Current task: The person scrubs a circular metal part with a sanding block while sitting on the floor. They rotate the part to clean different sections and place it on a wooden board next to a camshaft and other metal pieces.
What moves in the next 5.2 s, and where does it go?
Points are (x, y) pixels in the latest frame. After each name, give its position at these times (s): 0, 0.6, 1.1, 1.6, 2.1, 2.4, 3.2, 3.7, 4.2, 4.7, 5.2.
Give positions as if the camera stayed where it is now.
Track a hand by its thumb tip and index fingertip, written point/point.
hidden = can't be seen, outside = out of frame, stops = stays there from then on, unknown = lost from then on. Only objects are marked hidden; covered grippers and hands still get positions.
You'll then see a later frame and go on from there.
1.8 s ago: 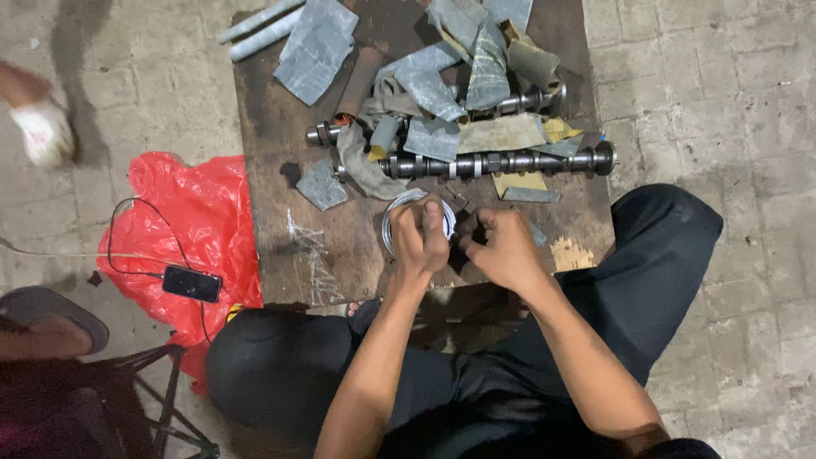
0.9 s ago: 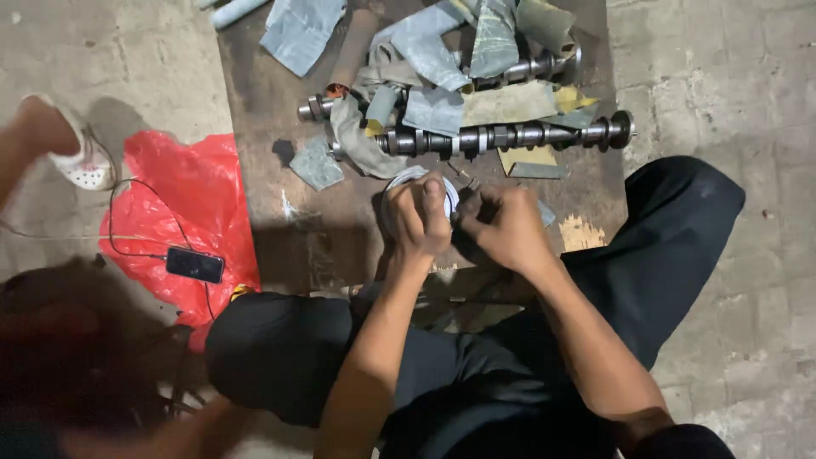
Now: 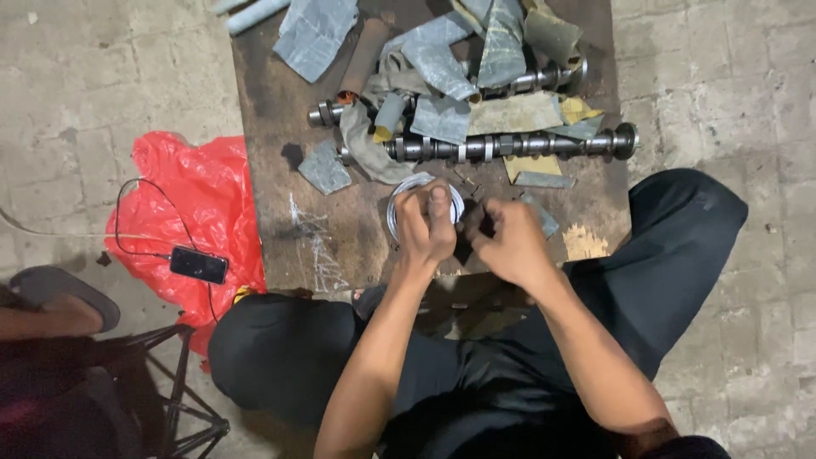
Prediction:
small folded sandpaper piece: (476, 219) (472, 221) (473, 207) (473, 226) (476, 232) (480, 213) (460, 204) (456, 203) (456, 212) (460, 211) (462, 215)
left hand: (437, 184)/(439, 216) (428, 188)/(433, 221) (436, 189)/(438, 220) (431, 190)/(437, 219) (427, 188)/(429, 218) (438, 204)/(444, 226) (427, 194)/(430, 226) (425, 186)/(423, 225) (425, 187)/(427, 223) (424, 187)/(431, 224) (424, 188)/(433, 223)
right hand: (474, 232)/(476, 230) (467, 235)/(469, 232) (467, 217)/(471, 217) (467, 238)/(472, 236) (477, 242)/(477, 227) (482, 223)/(482, 212) (463, 227)/(464, 218) (452, 218)/(470, 219) (452, 222)/(464, 222) (452, 221)/(471, 221) (453, 224)/(472, 223)

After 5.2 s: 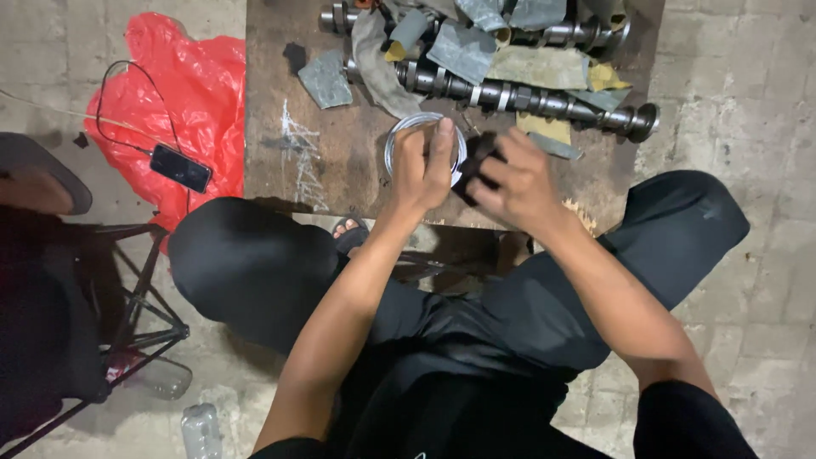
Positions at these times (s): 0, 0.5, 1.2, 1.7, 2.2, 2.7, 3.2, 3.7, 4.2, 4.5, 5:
round metal pulley disc: (425, 150) (425, 147) (423, 150) (424, 152) (427, 154) (437, 149) (430, 160) (467, 148) (475, 156) stops
small folded sandpaper piece: (472, 164) (473, 161) (459, 182) (491, 139) (527, 133) (517, 133) (483, 162) (497, 147) (508, 129) (521, 127) (513, 165)
left hand: (440, 116)/(440, 164) (438, 115)/(438, 162) (437, 116)/(433, 164) (438, 115)/(435, 164) (439, 115)/(431, 166) (399, 102)/(424, 157) (334, 99)/(366, 138) (415, 85)/(451, 104) (448, 131)/(434, 130) (447, 141)/(434, 139) (447, 156)/(442, 134)
right hand: (460, 172)/(479, 177) (455, 173)/(472, 174) (450, 186)/(467, 192) (493, 146)/(494, 148) (524, 136)/(532, 130) (519, 141)/(524, 123) (482, 170)/(482, 156) (500, 148)/(507, 138) (509, 134)/(519, 125) (524, 130)/(533, 119) (520, 173)/(521, 158)

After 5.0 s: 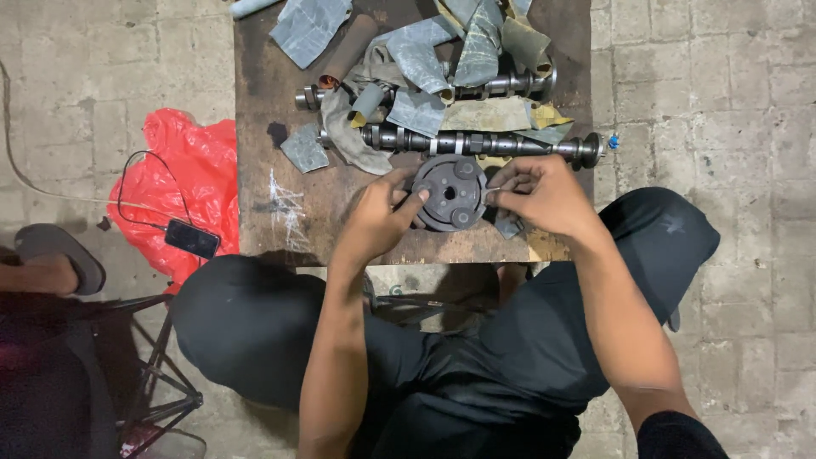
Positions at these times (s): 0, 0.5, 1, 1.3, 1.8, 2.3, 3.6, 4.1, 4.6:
round metal pulley disc: (450, 193) (447, 190) (444, 190) (439, 199) (455, 203) (433, 189) (416, 183) (425, 192) (433, 190)
small folded sandpaper piece: (488, 195) (482, 211) (483, 206) (491, 193) (495, 189) (503, 173) (490, 175) (484, 179) (472, 188)
left hand: (421, 194)/(419, 177) (419, 193)/(424, 165) (423, 193)/(428, 163) (412, 197)/(416, 173) (472, 243)/(473, 161) (471, 221)/(451, 154) (418, 185)/(411, 177) (418, 186)/(428, 175) (437, 198)/(445, 190)
right hand: (496, 201)/(495, 188) (497, 213)/(492, 204) (492, 207)/(487, 196) (499, 195)/(495, 180) (501, 189)/(496, 176) (519, 171)/(510, 160) (497, 178)/(495, 164) (489, 186)/(490, 175) (477, 192)/(481, 187)

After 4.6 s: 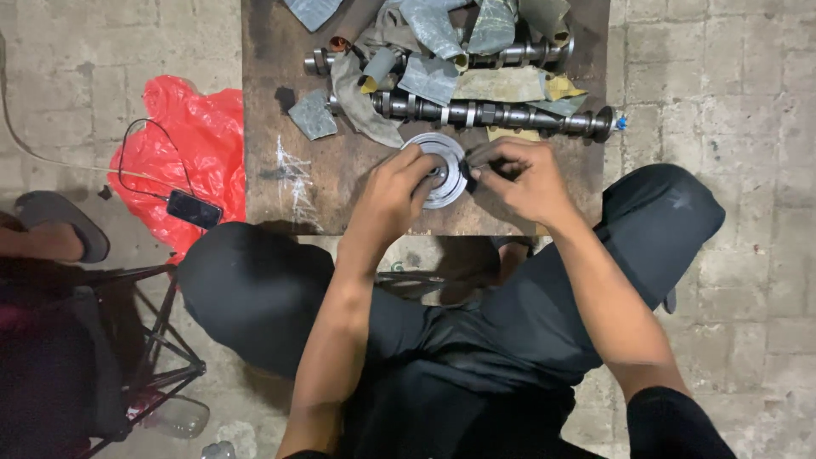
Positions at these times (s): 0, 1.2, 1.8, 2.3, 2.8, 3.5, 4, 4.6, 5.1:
small folded sandpaper piece: (472, 170) (462, 192) (454, 191) (462, 189) (462, 184) (464, 183) (464, 185) (464, 193) (484, 173)
left hand: (437, 179)/(445, 171) (457, 206)/(457, 146) (457, 204)/(457, 151) (457, 205)/(455, 157) (457, 206)/(452, 159) (455, 209)/(451, 162) (454, 205)/(449, 161) (454, 205)/(450, 160) (452, 215)/(446, 133)
right hand: (477, 174)/(481, 169) (453, 200)/(461, 198) (442, 197)/(453, 200) (446, 196)/(463, 194) (447, 188)/(461, 190) (448, 189)/(465, 190) (450, 190)/(462, 190) (451, 200)/(461, 201) (491, 177)/(484, 172)

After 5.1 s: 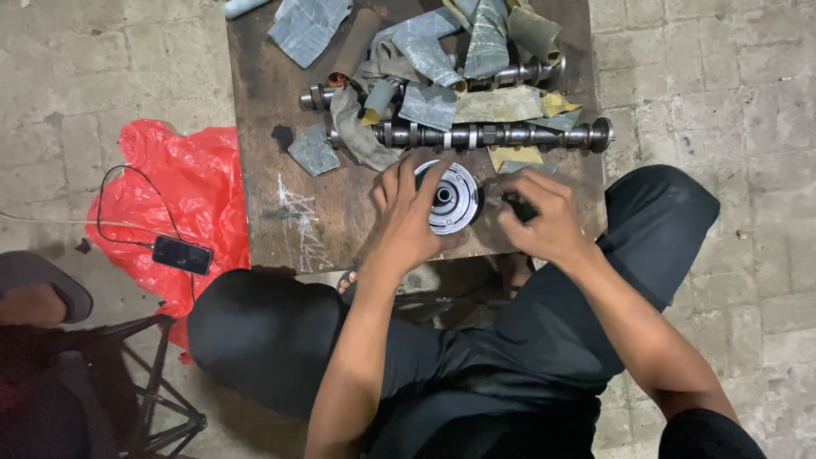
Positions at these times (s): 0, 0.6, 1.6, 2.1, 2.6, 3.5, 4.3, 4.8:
small folded sandpaper piece: (493, 198) (468, 214) (471, 213) (469, 214) stops
left hand: (462, 240)/(452, 162) (457, 241)/(445, 170) (449, 236)/(450, 183) (450, 238)/(456, 178) (448, 237)/(458, 181) (449, 235)/(458, 180) (450, 236)/(458, 179) (451, 240)/(457, 188)
right hand: (501, 201)/(494, 197) (477, 217)/(476, 216) (477, 217)/(475, 216) (472, 216)/(472, 217) (469, 219)/(475, 219) (458, 229)/(463, 227) (462, 225)/(466, 220) (462, 220)/(469, 219)

